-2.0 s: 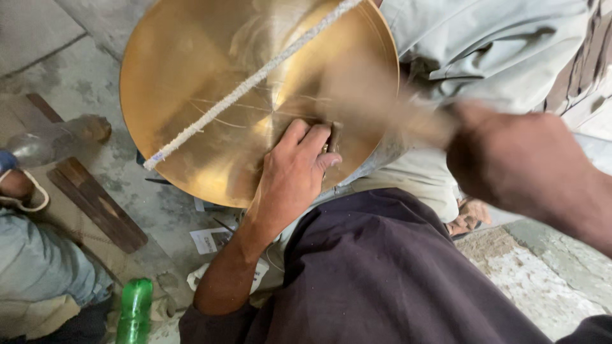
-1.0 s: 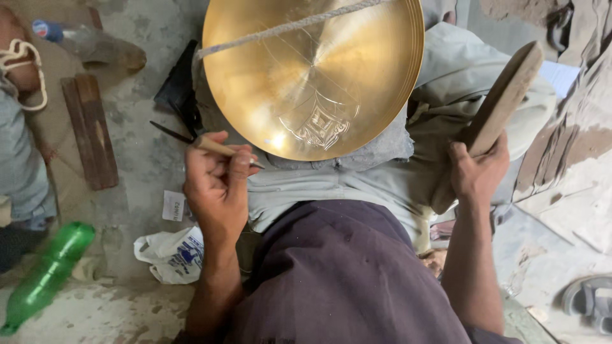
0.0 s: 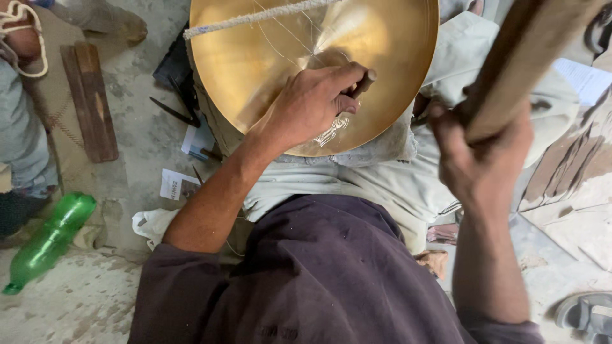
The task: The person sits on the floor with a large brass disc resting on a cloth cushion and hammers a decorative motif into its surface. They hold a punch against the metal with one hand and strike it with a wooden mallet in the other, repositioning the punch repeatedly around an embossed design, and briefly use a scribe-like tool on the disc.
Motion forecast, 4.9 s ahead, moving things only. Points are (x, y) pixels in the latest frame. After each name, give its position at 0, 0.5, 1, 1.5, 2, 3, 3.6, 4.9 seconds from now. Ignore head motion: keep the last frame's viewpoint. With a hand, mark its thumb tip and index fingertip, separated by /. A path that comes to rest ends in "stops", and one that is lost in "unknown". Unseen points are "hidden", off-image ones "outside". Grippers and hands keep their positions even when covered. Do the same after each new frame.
metal engraving punch: (361, 87) (361, 88) (348, 89) (329, 82) (321, 82) (314, 81) (305, 76) (282, 62)
flat wooden mallet: (516, 65) (469, 71) (401, 83) (471, 85) (455, 92) (405, 65) (441, 41) (387, 6)
left hand: (364, 107)/(370, 77) (361, 105)/(358, 87) (349, 103)/(345, 84) (331, 97)/(327, 75) (323, 97)/(316, 78) (315, 91)/(313, 81) (306, 94)/(299, 76) (285, 80)/(280, 58)
right hand: (442, 120)/(474, 93) (436, 106)/(474, 92) (425, 118)/(451, 100) (426, 116)/(442, 103) (424, 102)/(449, 78) (412, 92)/(429, 71) (408, 79)/(431, 51) (397, 52)/(408, 36)

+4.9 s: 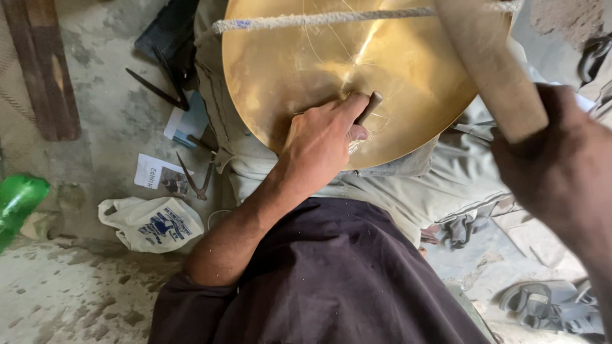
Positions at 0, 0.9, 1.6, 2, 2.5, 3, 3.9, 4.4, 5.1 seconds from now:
metal engraving punch: (365, 112) (305, 127) (313, 133) (309, 128) (311, 131) (311, 130) (315, 135) (318, 136) (324, 124)
flat wooden mallet: (497, 76) (558, 96) (430, 104) (409, 92) (406, 101) (456, 72) (392, 80) (399, 79) (489, 41)
left hand: (366, 133)/(363, 107) (329, 129)/(311, 124) (334, 135)/(316, 137) (330, 133)/(312, 136) (334, 135)/(313, 137) (335, 137)/(314, 138) (332, 135)/(310, 124) (335, 138)/(309, 125) (345, 132)/(315, 110)
right hand: (502, 130)/(511, 112) (494, 162)/(569, 111) (494, 95)/(477, 48) (469, 96)/(426, 50) (486, 100)/(466, 69) (455, 101)/(439, 67) (475, 75)/(459, 62) (478, 83)/(473, 66) (478, 79)/(482, 57)

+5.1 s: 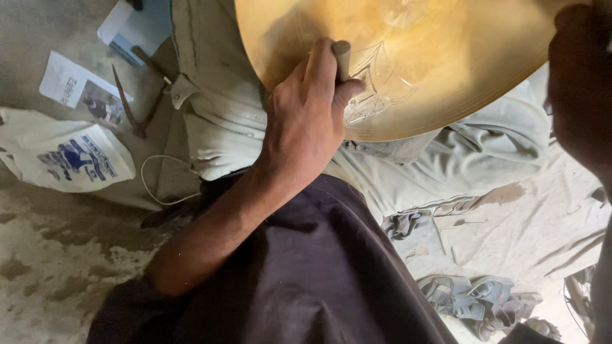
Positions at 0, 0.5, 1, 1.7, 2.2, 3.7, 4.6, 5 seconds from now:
metal engraving punch: (342, 66) (341, 54) (345, 35) (342, 55) (346, 62) (205, 111) (319, 71) (402, 48)
flat wooden mallet: (588, 11) outside outside (591, 31) (477, 25) (481, 242) (476, 204) (468, 194)
left hand: (364, 85)/(337, 44) (359, 79)/(337, 43) (362, 60)/(338, 26) (366, 67)/(344, 52) (368, 75)/(341, 62) (236, 129)/(221, 114) (334, 98)/(324, 59) (398, 76)/(424, 29)
right hand: (547, 60)/(570, 31) (553, 39)/(586, 4) (557, 28)/outside (545, 93)/(597, 64) (524, 85)/(585, 53) (441, 231)/(460, 226) (438, 196)/(454, 192) (436, 187)/(455, 183)

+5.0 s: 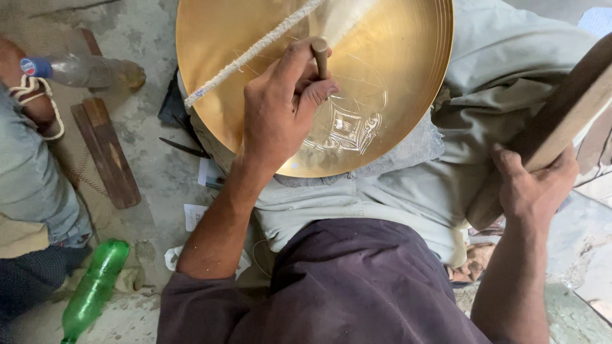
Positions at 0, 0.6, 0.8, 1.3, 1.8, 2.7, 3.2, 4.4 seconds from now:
metal engraving punch: (322, 66) (268, 96) (296, 88) (389, 187) (326, 169) (309, 160) (302, 165) (306, 167)
flat wooden mallet: (550, 129) (528, 139) (524, 143) (447, 128) hidden hidden hidden hidden
left hand: (339, 83)/(324, 44) (290, 105)/(269, 86) (313, 100)/(297, 71) (380, 196)/(385, 176) (258, 168)/(231, 149) (265, 173)/(241, 146) stops
right hand: (499, 144)/(526, 127) (498, 143)/(526, 128) (493, 144)/(522, 125) (420, 208)/(433, 165) (313, 157)/(327, 150) (300, 143)/(310, 144) (288, 153)/(300, 152) (292, 156)/(304, 150)

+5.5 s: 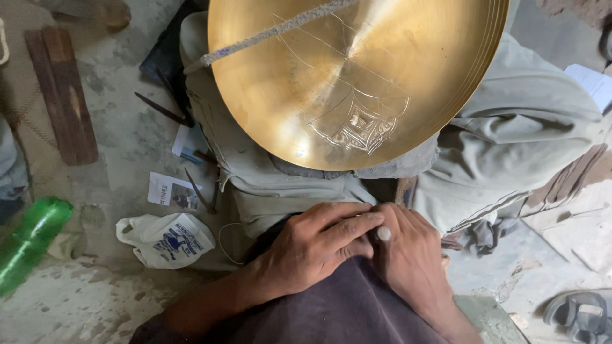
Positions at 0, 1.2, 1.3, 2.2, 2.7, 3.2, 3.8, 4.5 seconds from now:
metal engraving punch: (382, 232) (238, 154) (241, 150) (379, 64) (369, 62) (377, 74) (360, 70) (338, 83)
flat wooden mallet: (405, 193) (554, 148) (557, 152) (559, 145) (576, 91) (572, 112) (565, 104) (450, 86)
left hand: (372, 254)/(377, 213) (267, 156)/(241, 147) (271, 149)/(246, 145) (385, 84)/(387, 43) (373, 82)/(374, 38) (374, 94)/(375, 57) (366, 92)/(367, 54) (351, 96)/(347, 62)
right hand: (362, 234)/(376, 218) (521, 160)/(566, 124) (535, 158)/(585, 122) (517, 154)/(554, 131) (534, 142)/(545, 146) (543, 143)/(541, 134) (525, 145)/(530, 142) (506, 126)/(520, 79)

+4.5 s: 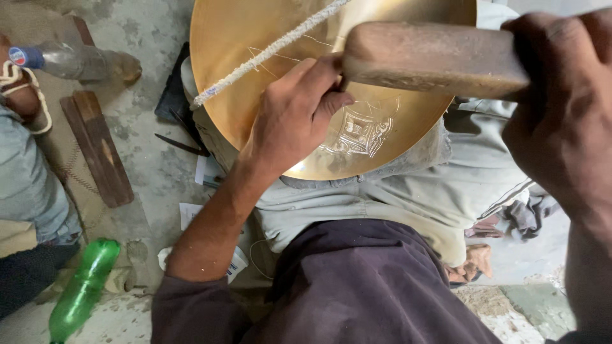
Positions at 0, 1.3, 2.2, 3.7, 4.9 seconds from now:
metal engraving punch: (342, 83) (366, 84) (408, 126) (372, 96) (333, 111)
flat wooden mallet: (459, 62) (558, 99) (471, 150) (475, 81) (447, 72)
left hand: (357, 94)/(347, 61) (370, 102)/(370, 60) (384, 109)/(395, 109) (362, 111)/(369, 86) (345, 123)/(333, 97)
right hand: (532, 92)/(538, 38) (521, 129)/(530, 87) (465, 190)/(502, 164) (495, 106)/(489, 91) (492, 97)/(466, 60)

